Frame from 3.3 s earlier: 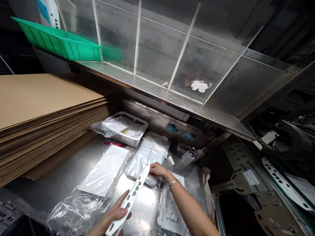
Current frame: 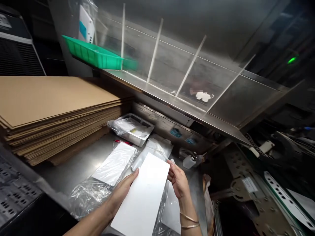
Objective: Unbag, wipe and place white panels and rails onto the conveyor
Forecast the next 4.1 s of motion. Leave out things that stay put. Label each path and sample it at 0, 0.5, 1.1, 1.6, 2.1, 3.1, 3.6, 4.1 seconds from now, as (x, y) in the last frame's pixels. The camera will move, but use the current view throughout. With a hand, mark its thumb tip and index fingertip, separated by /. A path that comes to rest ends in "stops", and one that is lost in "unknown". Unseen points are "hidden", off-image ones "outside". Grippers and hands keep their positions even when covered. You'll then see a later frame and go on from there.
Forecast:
white panel with slotted edge: (143, 195) (143, 182) (145, 184) (144, 188) (142, 190) (141, 185) (161, 178) (145, 182)
left hand: (140, 170)/(149, 174) (136, 163)/(144, 163) (137, 163)/(145, 163) (135, 164)/(141, 165) (135, 164)/(141, 165) (131, 161)/(139, 162) unknown
right hand: (173, 164)/(168, 162) (167, 177)/(163, 186) (179, 194)/(166, 178) (156, 192)/(147, 182) (164, 178)/(154, 167) (169, 182)/(166, 179) (162, 184)/(152, 181) unknown

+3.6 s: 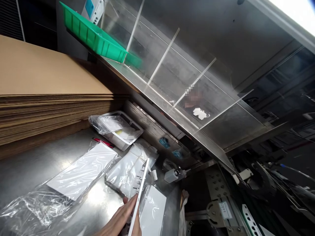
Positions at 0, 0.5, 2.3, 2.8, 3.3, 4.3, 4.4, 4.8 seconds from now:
white panel with slotted edge: (139, 197) (117, 201) (112, 205) (98, 180) (92, 171) (84, 214) (80, 218) (116, 195)
clear plastic bag: hidden hidden hidden hidden hidden (134, 171) (133, 176) (132, 187)

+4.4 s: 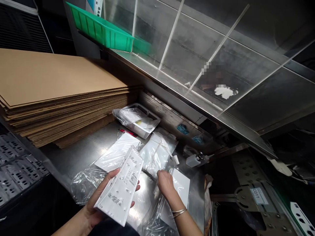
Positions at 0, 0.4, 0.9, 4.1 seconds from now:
white panel with slotted edge: (122, 187) (145, 172) hidden (117, 153)
white panel with slotted edge: (302, 220) (302, 220) (302, 220) (148, 174)
clear plastic bag: (157, 159) (158, 168) (162, 187) (106, 168)
left hand: (123, 171)/(134, 172) (141, 162)/(153, 164) unknown
right hand: (158, 175)/(157, 177) (160, 169)/(159, 175) (175, 162)/(172, 164) (148, 212)/(163, 189)

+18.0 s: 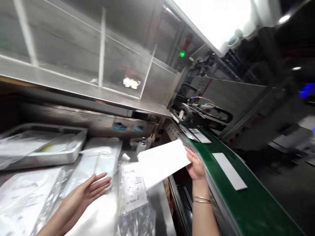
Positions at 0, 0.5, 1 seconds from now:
white panel with slotted edge: (164, 163) (86, 219) (81, 205)
left hand: (97, 176)/(106, 176) (68, 192)/(91, 187) (58, 187)/(84, 183)
right hand: (187, 156)/(185, 150) (118, 159)/(112, 160) (112, 179)/(108, 181)

